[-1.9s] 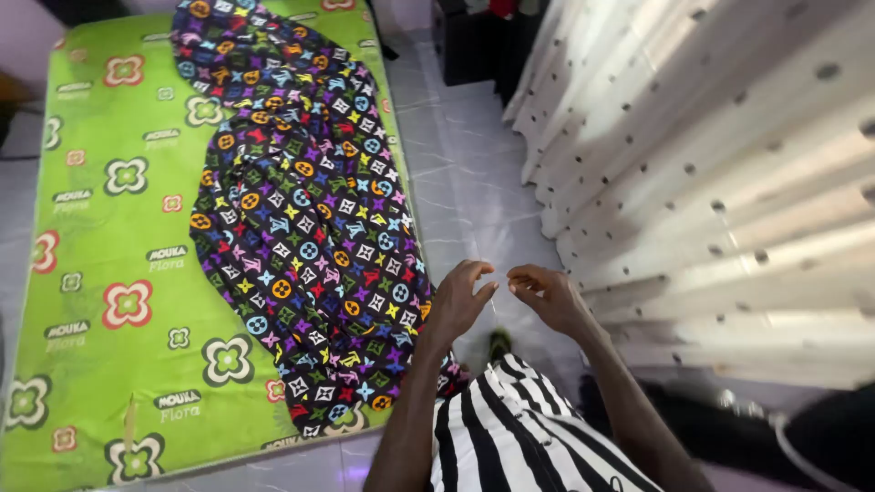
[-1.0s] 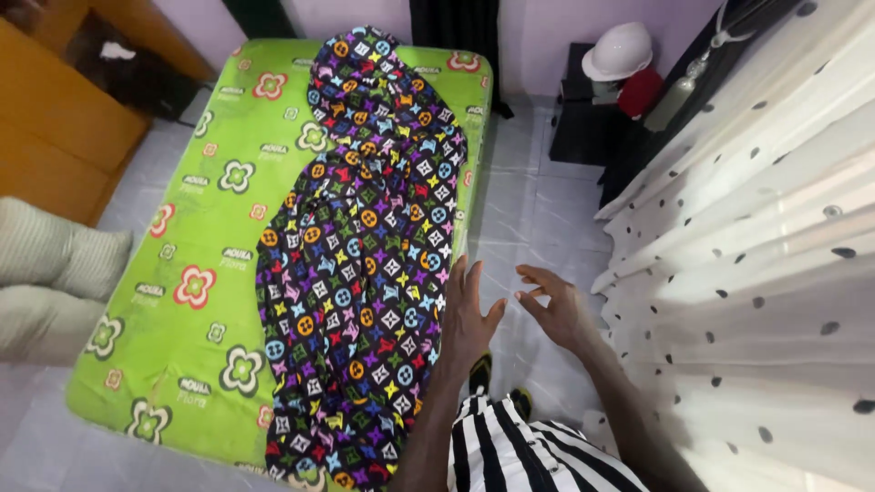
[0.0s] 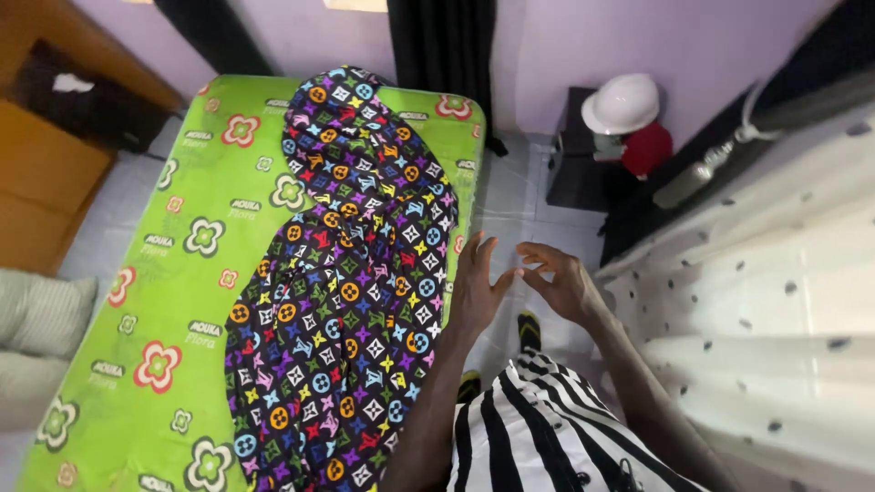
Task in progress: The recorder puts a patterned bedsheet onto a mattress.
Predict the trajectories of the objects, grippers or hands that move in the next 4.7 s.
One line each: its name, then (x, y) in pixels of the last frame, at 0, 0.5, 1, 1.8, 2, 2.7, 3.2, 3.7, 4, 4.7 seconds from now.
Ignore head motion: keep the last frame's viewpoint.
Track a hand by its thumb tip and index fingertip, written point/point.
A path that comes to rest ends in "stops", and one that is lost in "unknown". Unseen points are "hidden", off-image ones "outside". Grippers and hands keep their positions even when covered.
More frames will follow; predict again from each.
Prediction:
black bedsheet with colorful monogram pattern: (349, 267) (349, 267) (349, 267) (349, 267) (349, 267) (349, 267) (363, 291) (364, 289) (360, 283) (357, 268)
left hand: (519, 271)/(491, 237) (497, 195)/(480, 181) (477, 108)/(469, 99) (424, 117)/(414, 120) (436, 136)/(425, 139) (457, 183)/(452, 190) (461, 215)/(458, 224) (448, 214)/(451, 216) (445, 219)/(449, 219) (423, 232)/(420, 234)
right hand: (519, 273)/(522, 245) (521, 187)/(513, 173) (506, 133)/(500, 126) (442, 100)/(429, 100) (437, 103)/(421, 102) (438, 157)/(430, 154) (451, 182)/(450, 180) (449, 184)/(451, 183) (447, 168)/(451, 169) (428, 120)/(420, 129)

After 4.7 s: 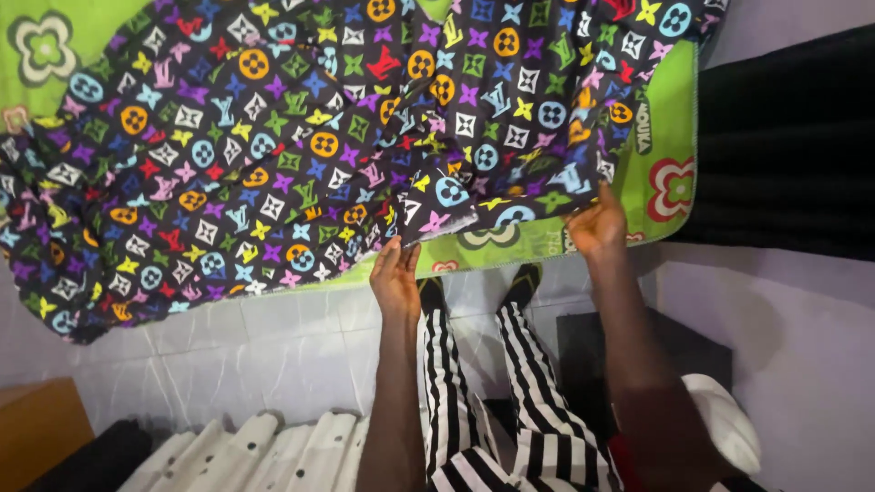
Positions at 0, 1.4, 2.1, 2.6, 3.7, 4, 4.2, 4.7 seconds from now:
black bedsheet with colorful monogram pattern: (328, 144) (340, 135) (329, 133) (328, 135) (368, 121) (371, 123) (380, 121) (374, 127)
left hand: (392, 249)/(394, 239) (377, 236)/(360, 220) (404, 255)/(401, 255) (467, 211)/(463, 195) (531, 227)/(523, 184) (530, 193)/(529, 172) (546, 194)/(539, 166) (566, 227)/(564, 217)
right hand: (606, 180)/(588, 169) (639, 169)/(628, 154) (525, 189)/(534, 181) (527, 196)/(520, 194) (574, 194)/(569, 169) (547, 214)/(546, 173) (551, 211)/(548, 176) (566, 167)/(565, 172)

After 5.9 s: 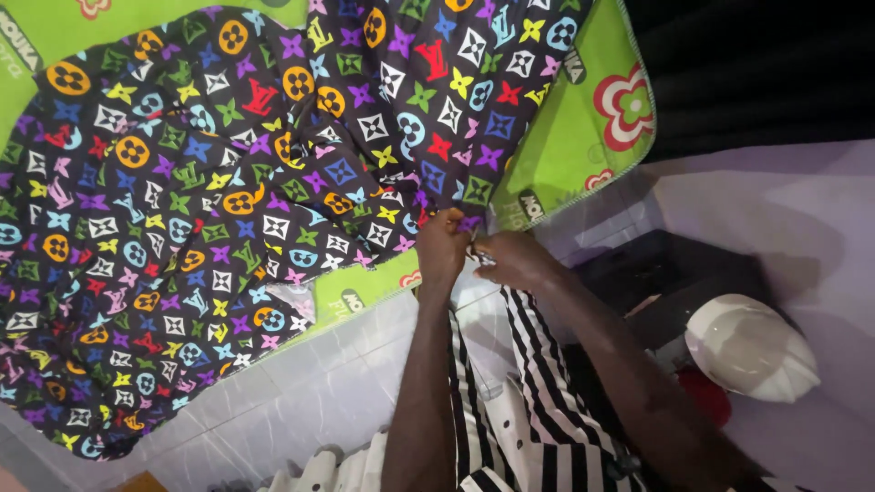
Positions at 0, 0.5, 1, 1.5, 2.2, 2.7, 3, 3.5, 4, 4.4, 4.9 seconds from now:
black bedsheet with colorful monogram pattern: (253, 198) (252, 198) (252, 199) (254, 201) (274, 193) (282, 192) (293, 188) (320, 178) (313, 183) (303, 189) (291, 197)
left hand: (471, 230)/(460, 216) (396, 221)/(381, 210) (448, 215)/(453, 209) (480, 239)/(482, 227) (466, 229)/(471, 218) (471, 230)/(475, 225) (431, 209)/(435, 202) (553, 242)/(556, 236) (590, 255)/(590, 232) (492, 239)/(492, 236) (411, 259)/(397, 262)
right hand: (477, 275)/(476, 252) (486, 216)/(490, 221) (464, 243)/(458, 238) (521, 132)/(501, 129) (681, 127)/(664, 102) (619, 92)/(613, 69) (615, 117)/(620, 89) (768, 118)/(805, 100) (663, 150)/(718, 123) (590, 188)/(604, 161) (449, 258)/(444, 247)

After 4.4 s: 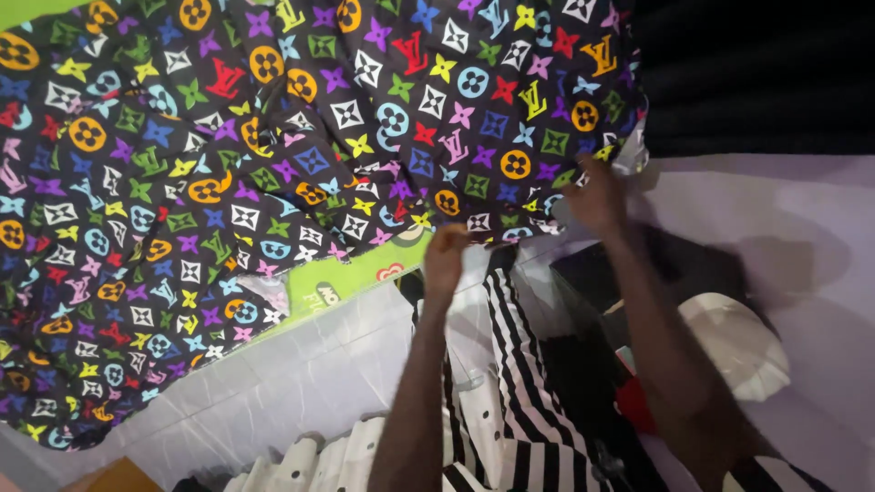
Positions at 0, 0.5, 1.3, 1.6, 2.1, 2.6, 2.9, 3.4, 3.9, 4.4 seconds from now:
black bedsheet with colorful monogram pattern: (267, 178) (259, 184) (267, 189) (271, 190) (275, 194) (286, 201) (285, 206) (289, 205) (311, 191) (329, 183)
left hand: (464, 235)/(465, 231) (386, 251)/(372, 253) (342, 254)/(339, 251) (343, 266)/(329, 262) (334, 330)/(327, 326) (335, 337)/(328, 335) (343, 311)/(321, 305) (462, 267)/(460, 236) (468, 243)/(465, 222) (482, 247)/(481, 246)
right hand: (567, 184)/(582, 157) (421, 253)/(417, 241) (464, 233)/(462, 203) (519, 169)/(533, 145) (462, 251)/(448, 237) (462, 275)/(465, 272) (438, 280)/(437, 275) (555, 174)/(566, 165) (611, 143)/(650, 126) (658, 175)/(685, 161)

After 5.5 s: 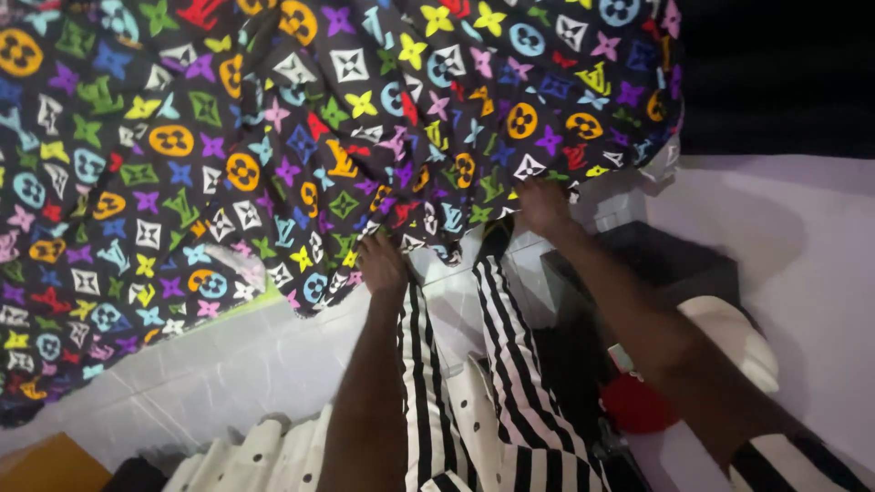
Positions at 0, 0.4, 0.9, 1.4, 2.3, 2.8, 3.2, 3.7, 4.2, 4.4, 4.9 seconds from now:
black bedsheet with colorful monogram pattern: (287, 157) (284, 161) (299, 169) (306, 171) (287, 180) (297, 176) (290, 182) (255, 124) stops
left hand: (400, 251)/(381, 234) (411, 273)/(406, 275) (252, 260)/(254, 267) (248, 265)/(248, 264) (226, 298)/(217, 289) (264, 327)/(253, 336) (278, 339)/(263, 344) (280, 377)/(276, 369) outside outside outside
right hand: (526, 203)/(521, 188) (525, 225)/(525, 221) (363, 253)/(361, 244) (363, 272)/(354, 264) (337, 267)/(337, 259) (347, 259)/(349, 250) (348, 259)/(351, 250) (316, 347)/(305, 323) outside outside outside

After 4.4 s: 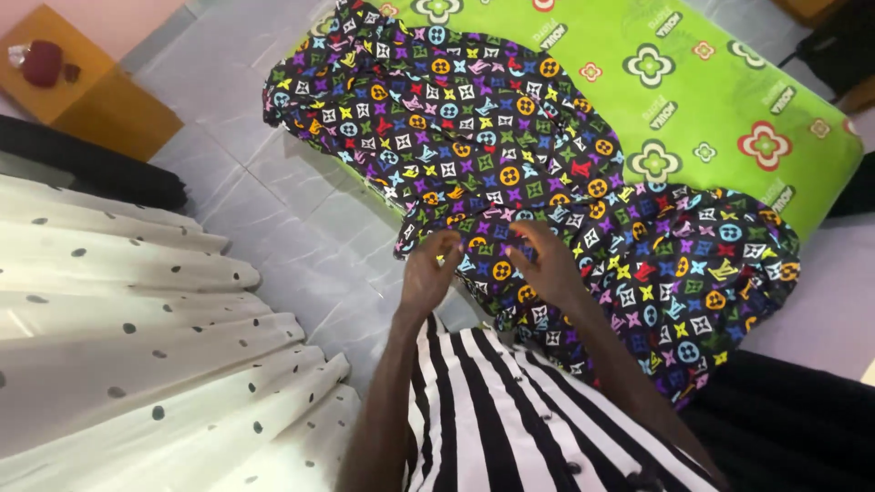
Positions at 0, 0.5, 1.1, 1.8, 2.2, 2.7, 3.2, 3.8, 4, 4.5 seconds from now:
left hand: (460, 249)/(456, 236) (346, 210)/(343, 195) (307, 129)/(309, 118) (327, 72)/(332, 62) (290, 32)/(301, 25) (298, 44)/(309, 39) (321, 75)/(330, 69) (278, 54)/(290, 51) (292, 79)/(303, 76) (358, 173)/(368, 168)
right hand: (508, 253)/(512, 226) (425, 222)/(431, 196) (398, 163)/(413, 144) (406, 105)/(415, 101) (355, 89)/(370, 91) (341, 138)/(356, 139) (371, 138)/(383, 128) (338, 125)/(343, 135) (331, 148)/(345, 149) (381, 197)/(391, 200)

